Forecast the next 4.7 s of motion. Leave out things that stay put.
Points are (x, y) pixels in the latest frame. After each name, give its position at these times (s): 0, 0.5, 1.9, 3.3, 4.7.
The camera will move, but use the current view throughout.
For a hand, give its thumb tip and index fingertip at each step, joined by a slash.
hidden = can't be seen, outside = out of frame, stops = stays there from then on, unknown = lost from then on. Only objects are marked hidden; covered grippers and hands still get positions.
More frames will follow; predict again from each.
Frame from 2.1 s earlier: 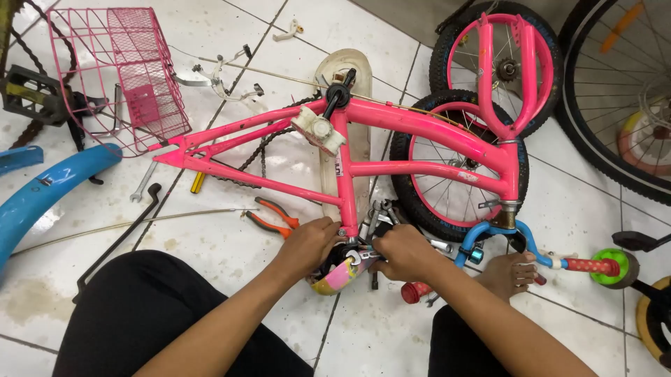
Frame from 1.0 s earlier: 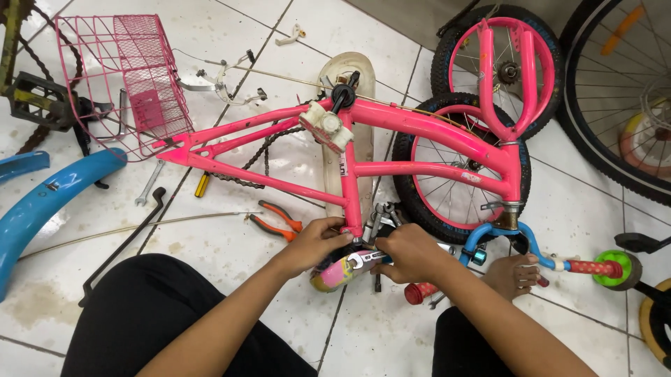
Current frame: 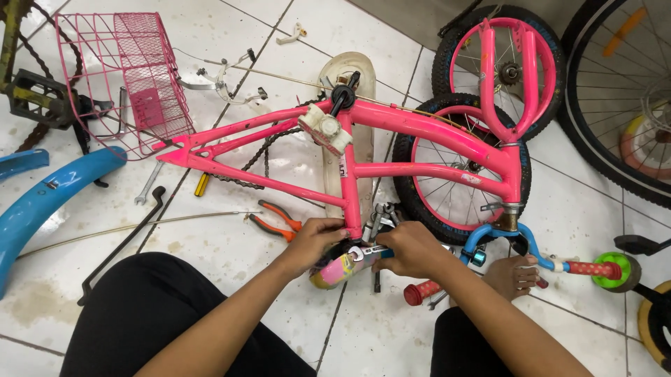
silver open-ended wrench: (372, 250) (366, 240) (365, 235) (332, 242) (364, 243)
left hand: (352, 230)/(355, 226) (341, 243)/(350, 225) (360, 268)/(355, 238) (340, 234)/(345, 230) (352, 232)/(347, 230)
right hand: (372, 268)/(386, 254) (371, 239)/(379, 247) (366, 233)/(362, 237) (339, 252)/(352, 244) (370, 243)/(371, 248)

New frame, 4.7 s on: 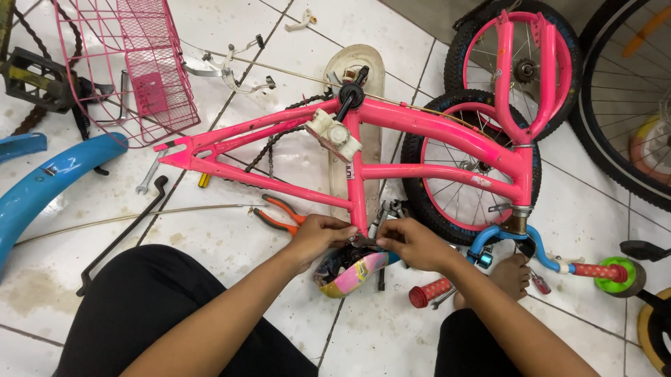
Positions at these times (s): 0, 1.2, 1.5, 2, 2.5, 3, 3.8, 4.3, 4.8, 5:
silver open-ended wrench: (371, 242) (370, 240) (371, 241) (372, 227) (375, 218) (366, 209) (351, 218) (327, 228) (367, 196) (371, 200)
orange-handled pliers: (290, 219) (290, 219) (290, 219) (290, 219) (290, 219) (290, 219) (290, 219) (302, 228) stops
left hand: (360, 230)/(354, 227) (355, 234)/(349, 230) (353, 236)/(346, 228) (357, 220)/(354, 229) (358, 219)/(357, 228) (355, 223)/(354, 230) (347, 213)/(349, 200) (300, 241)/(302, 231) (291, 232)/(310, 215) (287, 234)/(304, 216)
right hand: (378, 242)/(378, 247) (375, 238)/(378, 242) (374, 236)/(374, 242) (376, 232)/(388, 213) (387, 202)/(389, 196) (355, 211)/(375, 187) (342, 233)/(341, 214) (342, 241)/(337, 229) (381, 212)/(378, 195) (386, 214)/(382, 199)

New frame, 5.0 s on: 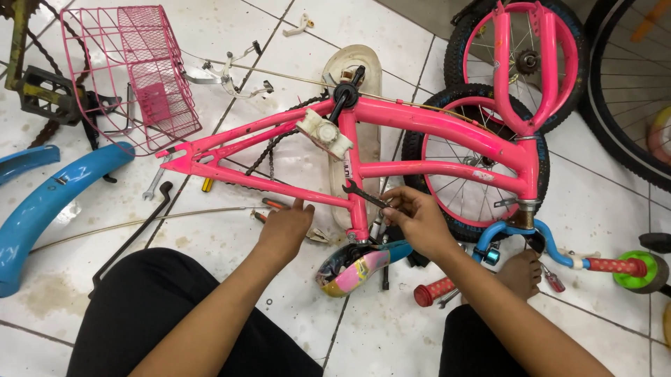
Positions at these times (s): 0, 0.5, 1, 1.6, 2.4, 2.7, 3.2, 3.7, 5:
silver open-ended wrench: (369, 198) (377, 196) (379, 195) (380, 197) (395, 200) (396, 204) (391, 202) (376, 208) (368, 220)
orange-handled pliers: (300, 226) (303, 229) (314, 231) (319, 240) (328, 243) (326, 238) stops
left hand: (287, 235)/(304, 217) (289, 231)/(294, 222) (295, 234)/(308, 219) (312, 239)/(316, 224) (328, 271)/(324, 236) (321, 261)/(321, 230) (324, 251)/(322, 226) (324, 247)/(324, 224) (321, 246)/(320, 228)
right hand: (384, 211)/(380, 197) (388, 211)/(380, 199) (391, 211)/(383, 203) (392, 213)/(383, 206) (388, 221)/(399, 226) (388, 213)/(403, 232) (392, 196)/(379, 203) (372, 210)/(379, 199) (399, 263)/(380, 214)

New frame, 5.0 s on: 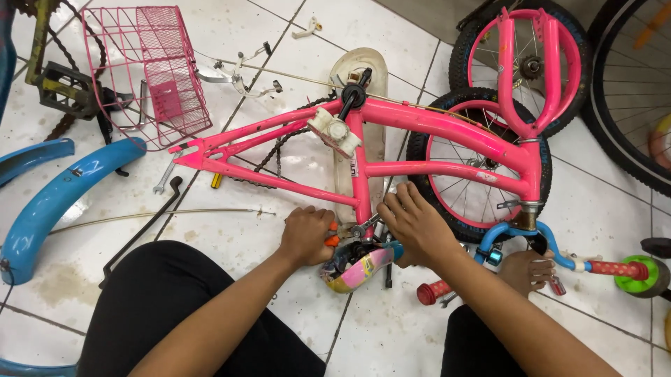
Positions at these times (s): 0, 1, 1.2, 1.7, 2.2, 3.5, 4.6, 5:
silver open-ended wrench: (375, 218) (392, 221) (396, 218) (390, 225) (387, 226) (377, 228) (380, 232) (378, 227)
left hand: (328, 243)/(327, 226) (324, 242)/(329, 229) (322, 240)/(332, 224) (329, 258)/(333, 229) (331, 248)/(336, 216) (328, 240)/(334, 221) stops
right hand: (405, 260)/(387, 212) (382, 231)/(406, 236) (390, 220)/(412, 236) (386, 225)/(405, 245) (388, 227)/(401, 231) (397, 263)/(387, 230) (383, 230)/(382, 230) (379, 223)/(380, 226)

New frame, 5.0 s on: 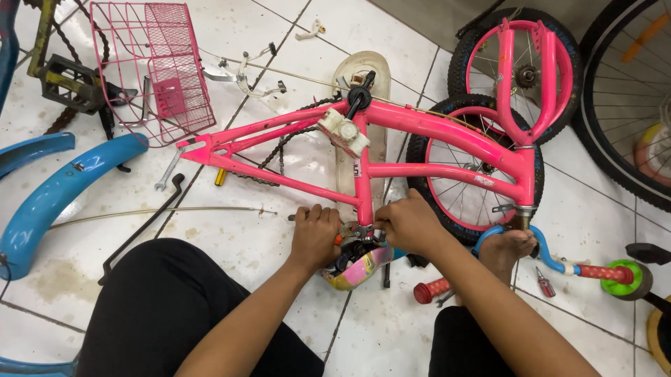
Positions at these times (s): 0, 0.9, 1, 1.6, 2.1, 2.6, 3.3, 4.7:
silver open-ended wrench: (376, 227) (372, 220) (373, 219) (373, 218) (371, 219) (389, 240) (380, 224) (374, 222)
right hand: (377, 224)/(378, 226) (375, 214)/(381, 215) (372, 211)/(378, 209) (358, 232)/(375, 217) (407, 255)/(379, 215) (386, 281)/(398, 242) (382, 220)/(386, 221) (379, 216)/(379, 216)

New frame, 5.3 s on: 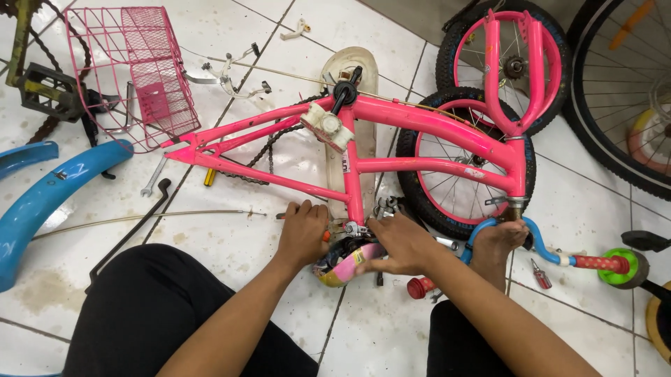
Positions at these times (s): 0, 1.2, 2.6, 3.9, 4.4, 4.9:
silver open-ended wrench: (367, 230) (349, 229) (341, 226) (374, 236) (367, 232) (367, 231)
orange-handled pliers: (326, 230) (320, 226) (299, 216) stops
left hand: (315, 236)/(322, 220) (317, 239)/(323, 214) (345, 231)/(345, 210) (341, 233)/(346, 213) (348, 226)/(349, 225) (351, 239)/(348, 223)
right hand: (355, 275)/(373, 237) (351, 236)/(352, 228) (347, 234)/(344, 224) (377, 234)/(374, 235) (371, 231)/(373, 234) (371, 230)/(374, 234)

